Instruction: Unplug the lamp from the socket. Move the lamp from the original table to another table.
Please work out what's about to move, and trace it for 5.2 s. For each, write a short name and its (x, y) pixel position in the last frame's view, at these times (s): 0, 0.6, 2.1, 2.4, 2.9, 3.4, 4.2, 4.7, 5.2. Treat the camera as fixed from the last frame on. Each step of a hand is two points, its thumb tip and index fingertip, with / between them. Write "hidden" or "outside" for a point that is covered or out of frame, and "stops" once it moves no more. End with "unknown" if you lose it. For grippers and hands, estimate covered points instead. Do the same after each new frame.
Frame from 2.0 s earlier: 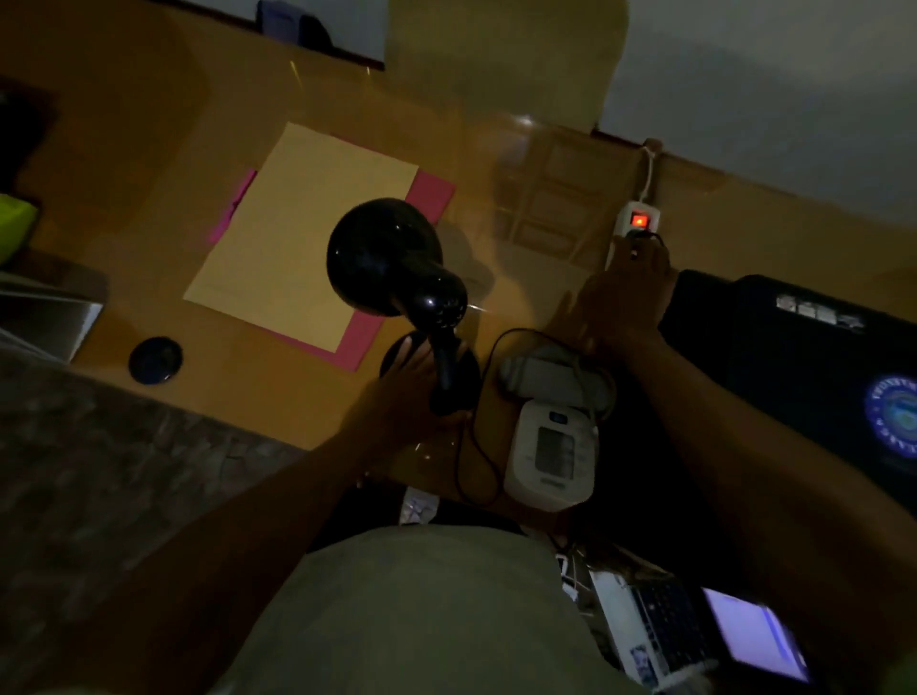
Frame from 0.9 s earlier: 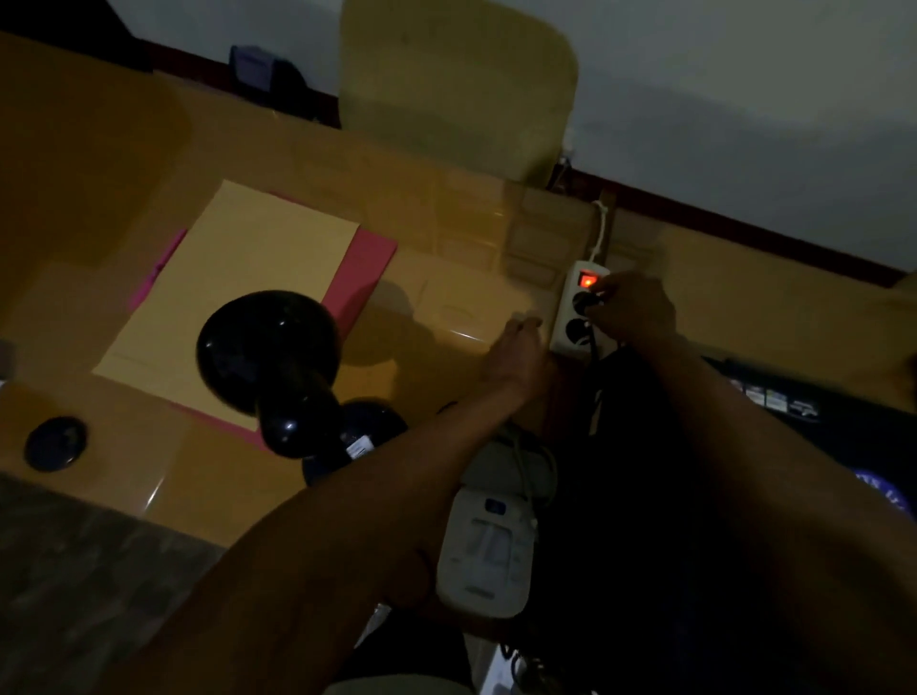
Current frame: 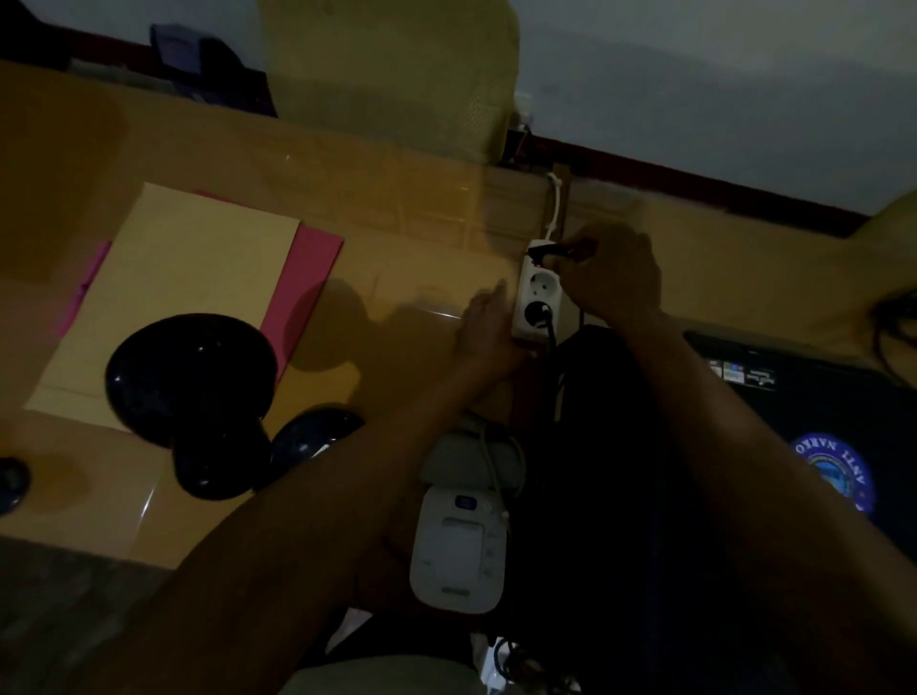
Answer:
black desk lamp: (226, 437) (226, 437) (226, 437) (226, 437) (226, 437) (226, 437) (280, 415) (257, 426) (151, 418)
black lamp plug with cord: (553, 252) (473, 359) (299, 608) (235, 629) (134, 656) (223, 596) (168, 564) (191, 532) (157, 597)
left hand: (534, 345)/(508, 290) (477, 359)/(504, 388) (331, 622)/(322, 638) (272, 658)/(265, 677) (176, 661)/(199, 669) (265, 606)/(283, 613) (214, 560)/(228, 564) (231, 538)/(230, 526) (152, 609)/(154, 573)
right hand: (549, 249)/(559, 246) (475, 389)/(489, 365) (345, 664)/(324, 673) (323, 663)/(339, 618) (320, 619)/(320, 621) (269, 634)/(256, 636) (282, 551)/(321, 415) (280, 551)/(308, 441) (205, 580)/(228, 463)

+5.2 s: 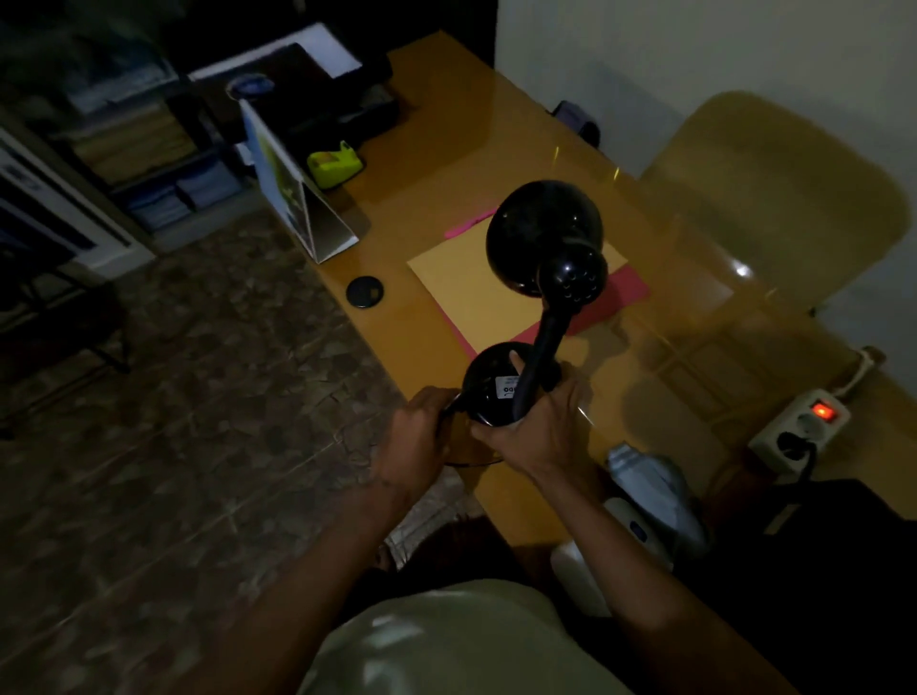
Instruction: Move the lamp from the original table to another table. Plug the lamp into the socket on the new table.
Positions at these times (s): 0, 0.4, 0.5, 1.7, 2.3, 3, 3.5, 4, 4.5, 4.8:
black desk lamp: (550, 308) (385, 239) (317, 216) outside outside outside outside outside outside outside
black lamp plug with cord: (451, 407) (293, 360) (233, 349) outside outside outside outside outside outside outside
left hand: (445, 411)/(459, 393) (275, 382)/(283, 350) (215, 375)/(222, 342) outside outside outside outside outside outside outside
right hand: (471, 422)/(520, 369) (315, 378)/(379, 297) (255, 368)/(312, 281) outside outside outside outside outside outside outside

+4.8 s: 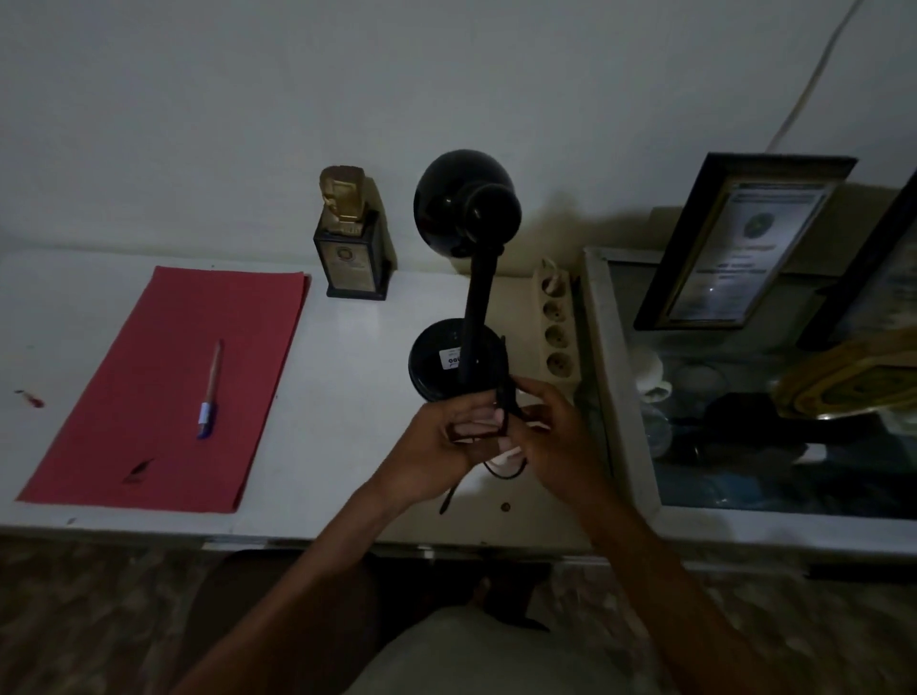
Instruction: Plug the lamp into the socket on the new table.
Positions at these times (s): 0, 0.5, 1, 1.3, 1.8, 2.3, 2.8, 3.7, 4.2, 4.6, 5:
black lamp plug with cord: (504, 397) (538, 391) (578, 390) (594, 295) (558, 329) (560, 329) (559, 330) (560, 333) stops
left hand: (506, 445)/(502, 397) (526, 397)/(519, 377) (544, 365)/(547, 355) (468, 414)/(488, 401) (474, 415)/(492, 390) (480, 424)/(485, 420) (478, 428)/(492, 419) (481, 416)/(495, 409) (482, 410)/(475, 399) (491, 383)/(479, 340) (478, 408)/(481, 326)
right hand: (497, 406)/(506, 377) (545, 402)/(532, 391) (596, 395)/(590, 398) (605, 304)/(593, 289) (571, 327)/(570, 310) (579, 324)/(567, 312) (562, 335)/(551, 324) (565, 335)/(569, 319) (556, 331)/(564, 330) (565, 332)/(562, 324) (562, 334)/(579, 316)

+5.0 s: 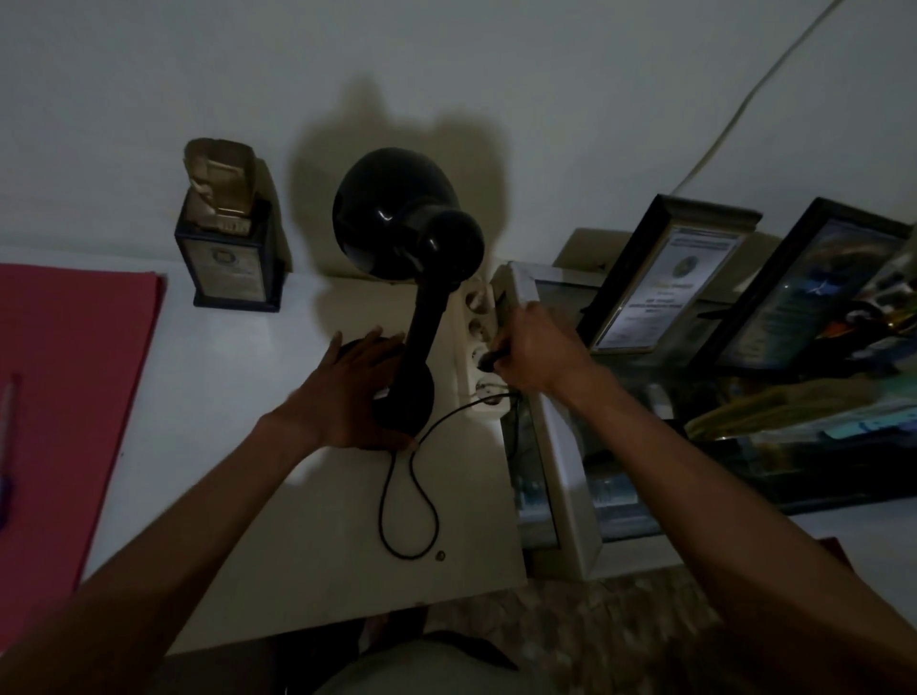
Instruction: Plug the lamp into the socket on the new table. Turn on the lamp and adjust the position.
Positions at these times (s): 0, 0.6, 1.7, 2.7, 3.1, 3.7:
black desk lamp: (424, 301) (424, 306) (360, 313) (385, 265) stops
left hand: (405, 445)/(405, 348) (399, 447)/(401, 350) (360, 455)/(303, 346) (380, 397)/(319, 330) (351, 417)/(305, 366) (348, 420)/(306, 370)
right hand: (496, 360)/(511, 339) (487, 354)/(482, 307) (331, 443)/(354, 361) (376, 401)/(367, 348) (372, 395)/(361, 334) (367, 391)/(358, 336)

